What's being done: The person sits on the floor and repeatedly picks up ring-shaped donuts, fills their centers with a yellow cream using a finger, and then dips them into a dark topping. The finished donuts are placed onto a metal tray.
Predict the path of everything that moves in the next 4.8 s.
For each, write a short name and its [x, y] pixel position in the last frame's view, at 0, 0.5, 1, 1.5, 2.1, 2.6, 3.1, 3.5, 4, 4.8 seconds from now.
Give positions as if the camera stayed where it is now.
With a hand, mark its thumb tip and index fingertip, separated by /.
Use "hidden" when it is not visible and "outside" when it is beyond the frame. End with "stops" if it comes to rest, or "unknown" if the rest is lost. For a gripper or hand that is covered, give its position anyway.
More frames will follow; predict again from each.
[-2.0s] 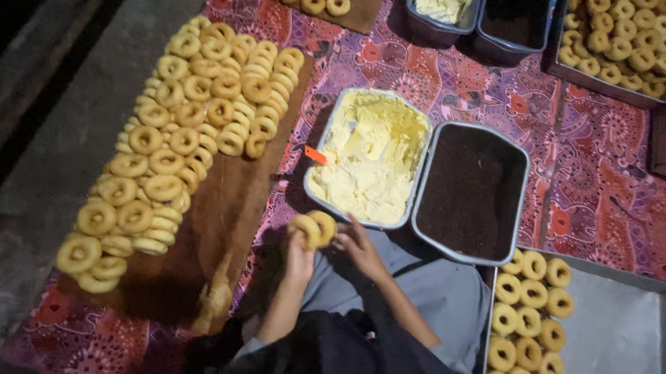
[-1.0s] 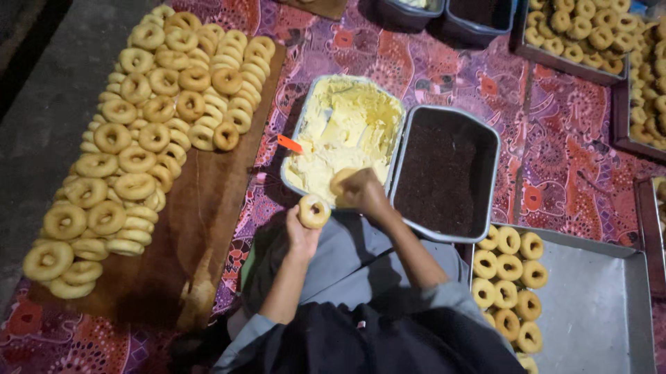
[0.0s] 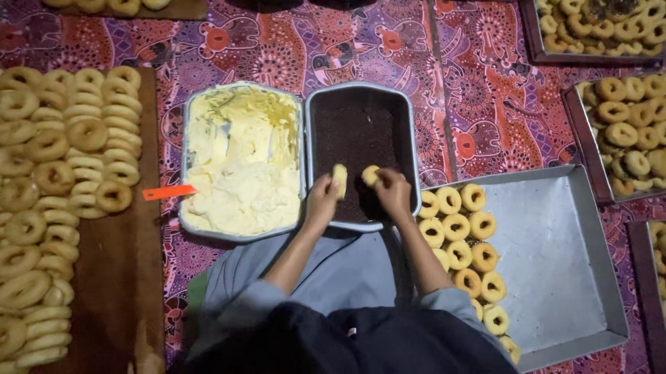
golden ring donut: [371, 176] [365, 161] [500, 176] [490, 202] [485, 194] stops
golden ring donut: [339, 181] [352, 174] [496, 188] hidden hidden hidden hidden hidden hidden hidden
golden ring donut: hidden hidden hidden hidden [13, 311] [49, 317] [240, 242] [219, 245] [239, 209] [366, 177]
golden ring donut: hidden hidden hidden hidden hidden [44, 336] [239, 256] [234, 248] [239, 238] [327, 192]
left hand: [334, 184]/[334, 177] [344, 170]/[355, 162] [345, 183]/[337, 162] [85, 320]/[53, 348] [1, 311]/outside [52, 334]/[26, 337] [219, 245]/[226, 243] [214, 241]/[231, 228] [217, 243]/[232, 228] [324, 198]/[325, 194]
right hand: [379, 183]/[377, 176] [377, 174]/[380, 160] [505, 183]/[502, 180] [495, 200]/[500, 196] [348, 213]/[346, 204] [306, 241]/[305, 226] [244, 257]/[240, 240] [237, 246]/[233, 239] [247, 234]/[239, 227] [367, 185]/[365, 176]

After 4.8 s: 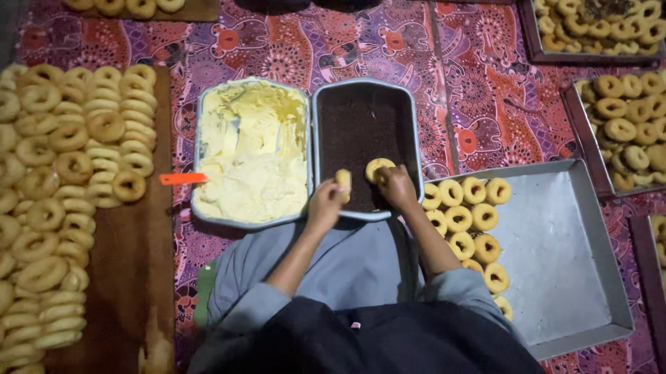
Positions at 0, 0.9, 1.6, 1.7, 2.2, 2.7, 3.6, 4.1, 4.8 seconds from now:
golden ring donut: [380, 171] [417, 175] [508, 209] [505, 209] [497, 216] stops
golden ring donut: [342, 185] [417, 189] hidden hidden hidden hidden hidden hidden hidden
left hand: [341, 191]/[341, 187] [376, 179]/[378, 171] [178, 311]/[185, 308] [171, 311]/[176, 305] [208, 274]/[201, 258] [213, 275]/[207, 259] [200, 238]/[190, 226] [78, 305]/[45, 329] [152, 278]/[111, 275]
right hand: [381, 178]/[379, 170] [432, 179]/[426, 173] [511, 206]/[512, 209] [511, 207]/[521, 213] [490, 236]/[512, 232] [472, 245]/[491, 239] [457, 250]/[476, 242] [418, 219]/[434, 210] [322, 244]/[323, 230]

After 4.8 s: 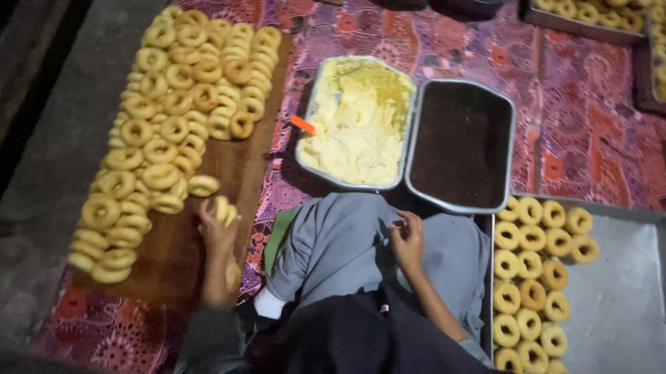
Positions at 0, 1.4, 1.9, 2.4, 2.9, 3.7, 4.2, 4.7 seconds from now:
golden ring donut: hidden hidden hidden hidden hidden [335, 223] [349, 152] [350, 160]
golden ring donut: hidden hidden hidden hidden hidden [323, 218] [314, 207] [320, 196]
bunch of golden ring donuts: [101, 255] [101, 255] [110, 197] [158, 206] [184, 198] [171, 201] stops
left hand: [233, 216]/[202, 203] [192, 203]/[163, 212] [115, 175]/[96, 181] [166, 197]/[149, 194] [219, 195]/[193, 184] [334, 231]/[325, 216] [300, 205]/[310, 200] [303, 195]/[316, 187]
right hand: [395, 225]/[399, 213] [423, 217]/[432, 206] [424, 212]/[433, 204] [423, 220]/[430, 208] [425, 219]/[434, 207] [349, 239]/[343, 229] [352, 164]/[348, 158] [345, 180]/[341, 170]

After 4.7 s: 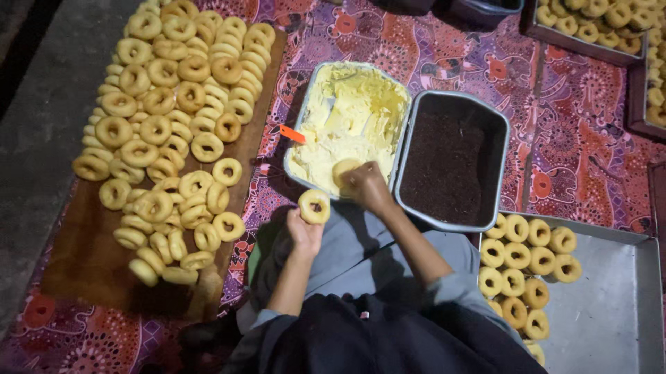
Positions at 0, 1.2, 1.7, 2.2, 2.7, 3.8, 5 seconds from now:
golden ring donut: [348, 173] [343, 211] [382, 216] [382, 223] [353, 208] [468, 197] [558, 290]
golden ring donut: [314, 207] [322, 205] [367, 215] [362, 229] [327, 216] [431, 184] hidden
left hand: [297, 204]/[310, 196] [306, 202]/[325, 192] [357, 227]/[361, 210] [347, 222]/[365, 210] [310, 217]/[327, 203] [429, 184]/[429, 183] [292, 220]/[289, 218]
right hand: [341, 194]/[338, 184] [354, 229]/[344, 213] [387, 224]/[389, 214] [393, 239]/[393, 228] [357, 227]/[358, 212] [476, 200]/[473, 189] [568, 287]/[577, 291]

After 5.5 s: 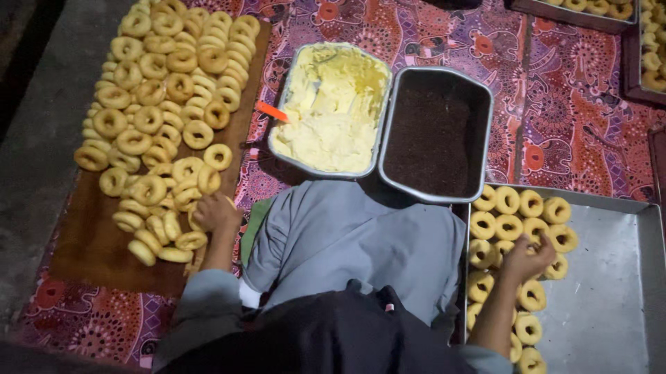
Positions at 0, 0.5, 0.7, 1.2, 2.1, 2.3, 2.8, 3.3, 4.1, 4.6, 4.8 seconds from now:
golden ring donut: [222, 206] [232, 161] [230, 161] [248, 190] [319, 137] [291, 167] [322, 141] [361, 165] [440, 144] [552, 239] [582, 296]
golden ring donut: hidden [242, 184] [244, 192] [253, 200] [292, 184] [294, 186] [302, 181] [346, 184] [416, 158] [539, 248] hidden
left hand: [238, 209]/[216, 192] [239, 173]/[227, 155] [247, 182]/[234, 165] [261, 201]/[249, 186] [269, 179]/[289, 176] [277, 176]/[298, 171] [280, 177]/[299, 171] [333, 173]/[350, 170] [409, 152]/[421, 149] [409, 153]/[415, 152] [342, 174]/[347, 174]
right hand: [527, 234]/[548, 231] [506, 250]/[521, 247] [501, 251]/[515, 248] [372, 201]/[375, 191] [320, 156]/[316, 146] [306, 175]/[303, 167] [319, 166]/[316, 154] [372, 179]/[376, 167] [448, 161]/[460, 149] [558, 247]/[556, 241] [592, 289]/[597, 296]

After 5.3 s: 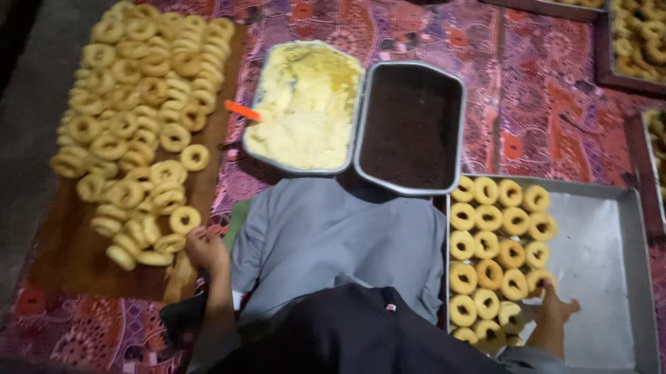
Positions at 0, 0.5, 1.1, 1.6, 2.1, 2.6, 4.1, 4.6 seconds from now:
golden ring donut: hidden hidden [192, 215] [272, 195] [267, 159] [285, 157] [518, 214] [535, 306]
golden ring donut: hidden hidden [172, 241] [263, 205] [268, 183] [282, 180] [508, 223] hidden
left hand: [207, 228]/[202, 230] [201, 211]/[179, 201] [195, 216]/[176, 213] [251, 188]/[256, 179] [249, 177]/[266, 172] [265, 177]/[282, 168] [386, 152]/[394, 153] [234, 192]/[239, 191]
right hand: [546, 268]/[587, 293] [484, 227]/[502, 225] [387, 196]/[394, 183] [276, 209]/[268, 193] [276, 171]/[271, 159] [289, 173]/[287, 164] [519, 223]/[516, 217] [540, 299]/[542, 296]

